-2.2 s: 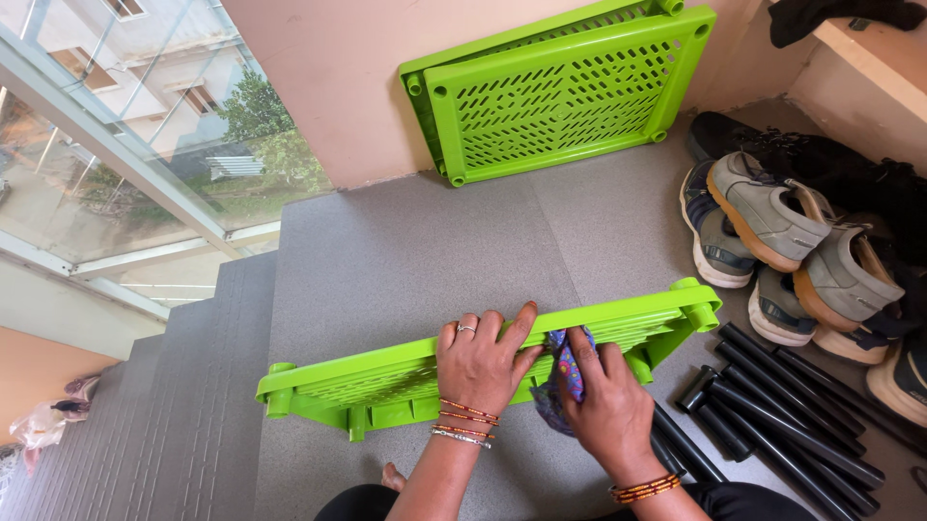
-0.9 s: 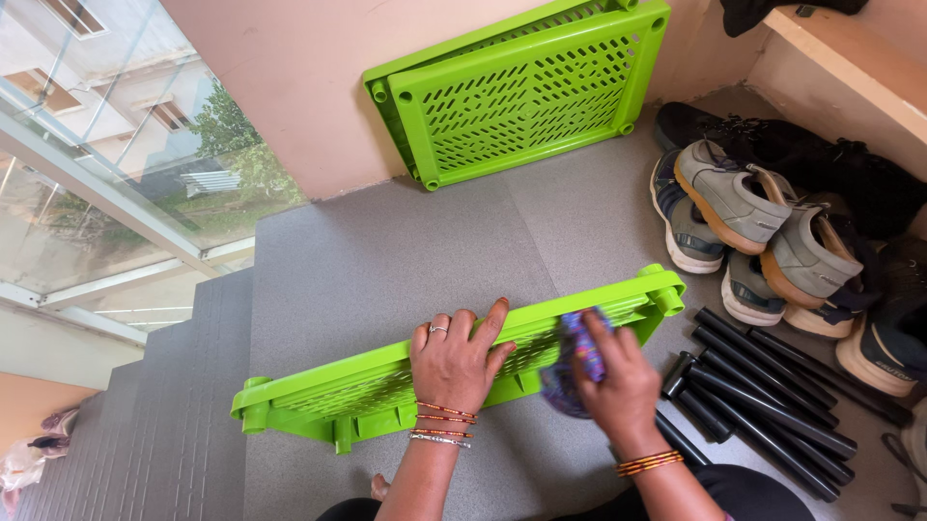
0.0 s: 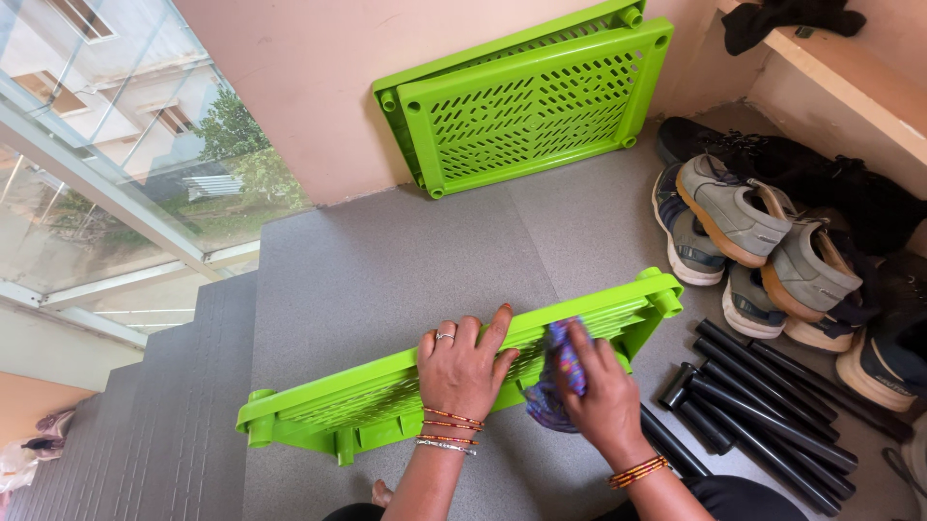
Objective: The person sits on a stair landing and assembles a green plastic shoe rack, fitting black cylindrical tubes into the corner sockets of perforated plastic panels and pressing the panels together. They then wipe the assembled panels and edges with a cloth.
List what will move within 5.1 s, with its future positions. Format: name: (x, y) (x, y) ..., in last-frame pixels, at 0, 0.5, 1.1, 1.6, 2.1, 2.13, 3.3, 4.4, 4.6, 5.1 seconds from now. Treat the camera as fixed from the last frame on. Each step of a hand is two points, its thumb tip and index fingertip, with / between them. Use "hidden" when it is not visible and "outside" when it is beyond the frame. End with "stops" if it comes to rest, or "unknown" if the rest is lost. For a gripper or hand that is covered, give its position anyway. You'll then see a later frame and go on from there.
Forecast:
green perforated plastic shelf panel: (463, 368) (464, 370) (494, 364) (492, 365) (530, 351) (531, 351) (558, 331) (503, 318) stops
purple patterned cloth: (558, 376) (617, 354) (535, 381) (552, 372) (529, 384) (529, 384) (448, 376) (422, 385) (413, 371) (435, 376)
left hand: (514, 352)/(507, 307) (506, 349)/(477, 301) (484, 367)/(479, 317) (473, 386)/(482, 321) (490, 353)/(493, 318) (486, 359)/(486, 323) (387, 343)/(406, 342) (360, 317)/(394, 321) stops
right hand: (566, 366)/(580, 318) (629, 336)/(642, 299) (537, 393)/(537, 349) (563, 370)/(560, 330) (538, 382)/(527, 350) (540, 380)/(528, 348) (462, 392)/(461, 346) (443, 393)/(431, 354) (418, 383)/(402, 340) (438, 360)/(448, 332)

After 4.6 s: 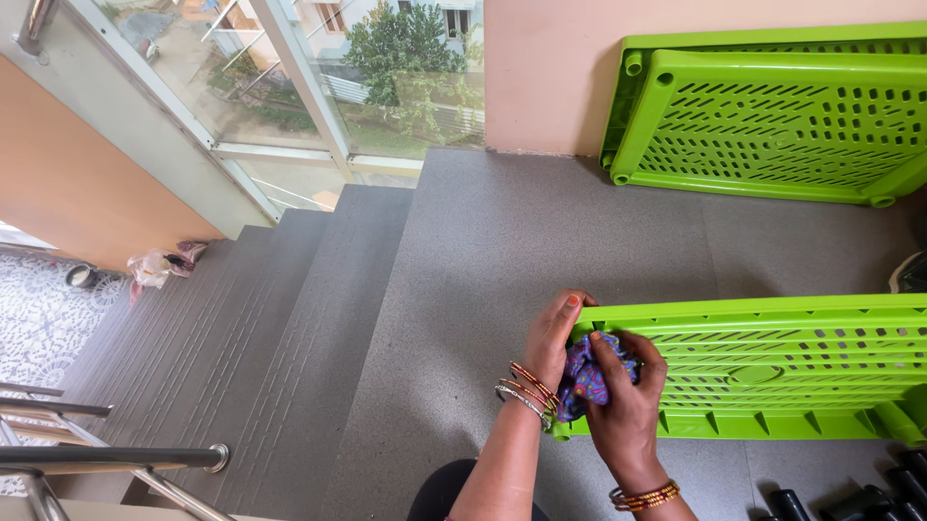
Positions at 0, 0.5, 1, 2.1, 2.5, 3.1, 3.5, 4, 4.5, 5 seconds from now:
green perforated plastic shelf panel: (756, 369) (746, 367) (738, 363) (742, 366) (749, 374) (744, 369) (742, 366) stops
purple patterned cloth: (591, 372) (613, 387) (587, 361) (569, 396) (561, 393) (574, 390) (569, 393) (564, 419) (554, 385) (555, 383)
left hand: (569, 298)/(589, 311) (560, 293)/(588, 309) (562, 296)/(588, 303) (568, 302)/(589, 302) (565, 303)/(592, 306) (558, 295)/(591, 302) (559, 299)/(586, 302) (547, 292)/(581, 299) (545, 292)/(578, 298) (552, 295)/(581, 300)
right hand: (584, 384)/(597, 336) (622, 372)/(649, 348) (579, 373)/(604, 320) (566, 390)/(576, 351) (565, 390)/(573, 346) (574, 400)/(591, 348) (568, 387)/(570, 340) (566, 430)/(582, 363) (559, 400)/(557, 356) (558, 383)/(562, 341)

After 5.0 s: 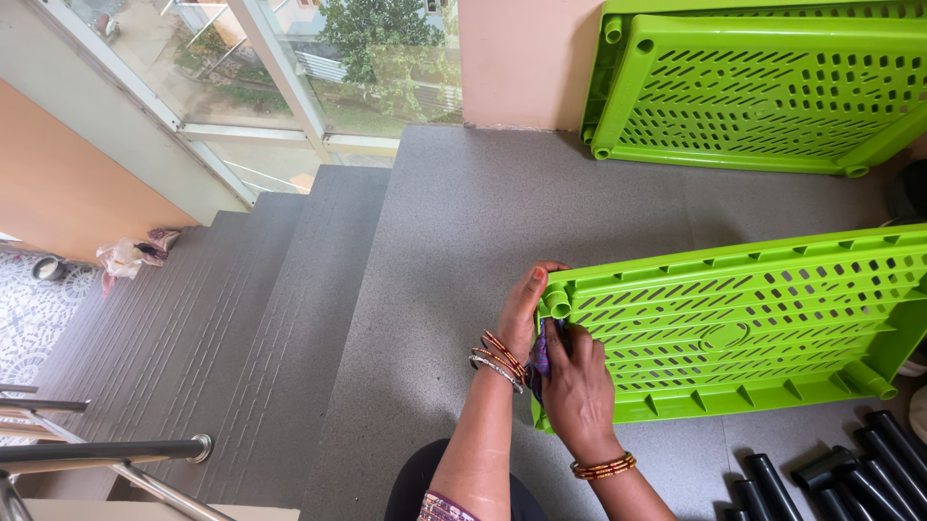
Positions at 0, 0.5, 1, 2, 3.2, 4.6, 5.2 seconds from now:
green perforated plastic shelf panel: (726, 333) (724, 328) (729, 330) (734, 329) (751, 330) (740, 323) (731, 322)
purple patterned cloth: (543, 357) (542, 376) (544, 377) (557, 399) (553, 386) (555, 382) (608, 376)
left hand: (538, 268)/(569, 273) (542, 272)/(564, 270) (546, 274)/(565, 275) (567, 285)/(576, 278) (576, 292)/(582, 279) (582, 311)/(554, 264) (572, 308)/(543, 256)
right hand: (546, 358)/(550, 315) (536, 375)/(548, 313) (538, 383)/(552, 324) (553, 408)/(552, 352) (551, 402)/(565, 351) (558, 397)/(554, 351) (598, 385)/(604, 360)

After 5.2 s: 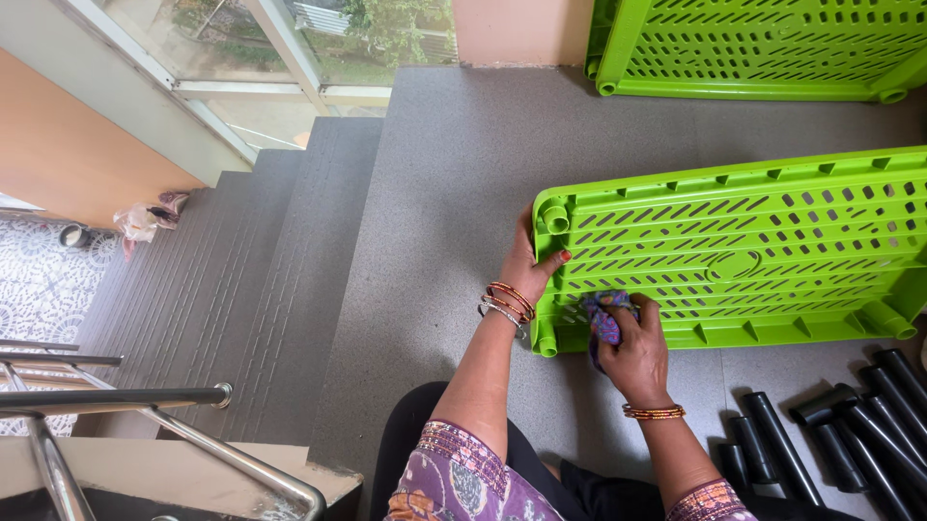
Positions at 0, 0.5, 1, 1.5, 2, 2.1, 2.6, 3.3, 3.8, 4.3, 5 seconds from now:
purple patterned cloth: (605, 323) (568, 328) (568, 323) (559, 304) (572, 320) (571, 327) (562, 346) (579, 337) (575, 335) (604, 321) (592, 278)
left hand: (568, 256)/(536, 204) (568, 256)/(537, 203) (569, 256)/(535, 205) (562, 245)/(539, 207) (567, 246)/(541, 203) (566, 241)/(539, 202) (562, 237)/(536, 200) (567, 240)/(541, 201) (565, 238)/(537, 203) (563, 236)/(534, 201) (556, 232)/(537, 201)
right hand: (595, 332)/(601, 307) (571, 334)/(575, 302) (569, 341)/(557, 322) (545, 334)/(549, 298) (582, 350)/(569, 316) (567, 357)/(543, 324) (550, 371)/(553, 334) (546, 364)/(545, 334) (560, 361)/(560, 317) (614, 344)/(603, 317) (602, 302)/(607, 254)

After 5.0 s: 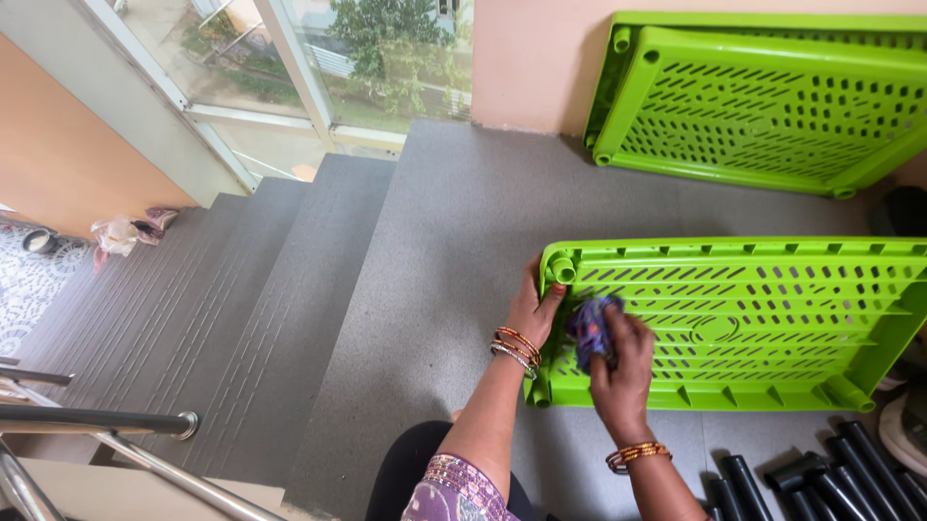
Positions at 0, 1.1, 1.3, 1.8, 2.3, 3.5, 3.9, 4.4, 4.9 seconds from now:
green perforated plastic shelf panel: (716, 326) (710, 329) (703, 326) (705, 327) (708, 332) (678, 365) (676, 354) (657, 331) (655, 324)
purple patterned cloth: (592, 331) (585, 307) (611, 283) (632, 279) (610, 286) (637, 358) (619, 346) (580, 404) (584, 392)
left hand: (562, 284)/(544, 252) (551, 278)/(551, 261) (567, 278)/(541, 264) (560, 274)/(535, 256) (564, 283)/(540, 261) (545, 294)/(551, 282) (568, 318)/(546, 283) (552, 284)/(533, 255) (534, 316)/(515, 260)
right hand: (599, 355)/(609, 310) (598, 334)/(586, 291) (615, 314)/(611, 269) (631, 304)/(618, 258) (618, 307)/(600, 267) (631, 398)/(631, 352) (619, 378)/(614, 342) (568, 438)/(559, 395) (579, 412)/(559, 397)

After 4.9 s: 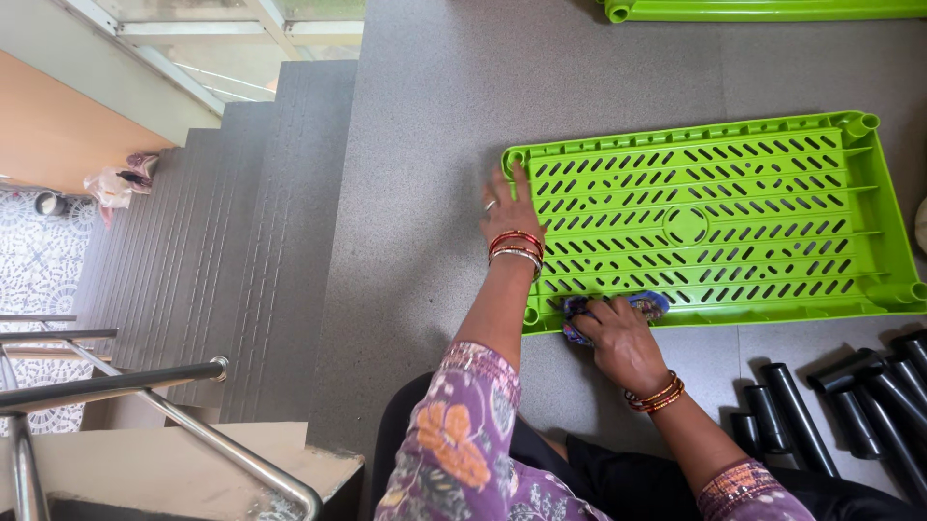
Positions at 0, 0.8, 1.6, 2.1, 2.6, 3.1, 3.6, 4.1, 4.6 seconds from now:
green perforated plastic shelf panel: (690, 226) (776, 217) (824, 205) (834, 210) (845, 215) (835, 216) (844, 219) (838, 218) (845, 212)
purple patterned cloth: (605, 314) (638, 308) (595, 291) (641, 286) (636, 297) (709, 301) (697, 300) (657, 298) (633, 297)
left hand: (543, 233)/(513, 169) (546, 227)/(538, 240) (578, 215)/(564, 235) (581, 213)/(570, 225) (583, 214)/(571, 226) (572, 211)/(564, 220) stops
right hand: (601, 337)/(578, 323) (601, 342)/(590, 314) (595, 311)/(596, 277) (607, 316)/(616, 280) (610, 331)/(596, 289) (694, 336)/(692, 295) (682, 325)/(669, 297) (645, 331)/(631, 286) (638, 336)/(622, 291)

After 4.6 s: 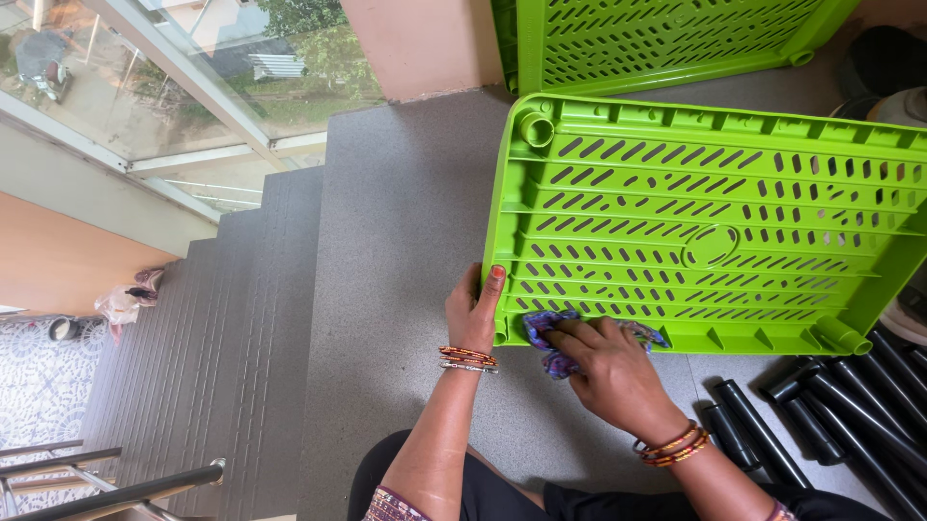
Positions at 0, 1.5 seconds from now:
purple patterned cloth: (568, 337) (629, 340)
right hand: (580, 373)/(557, 333) (602, 360)/(586, 332)

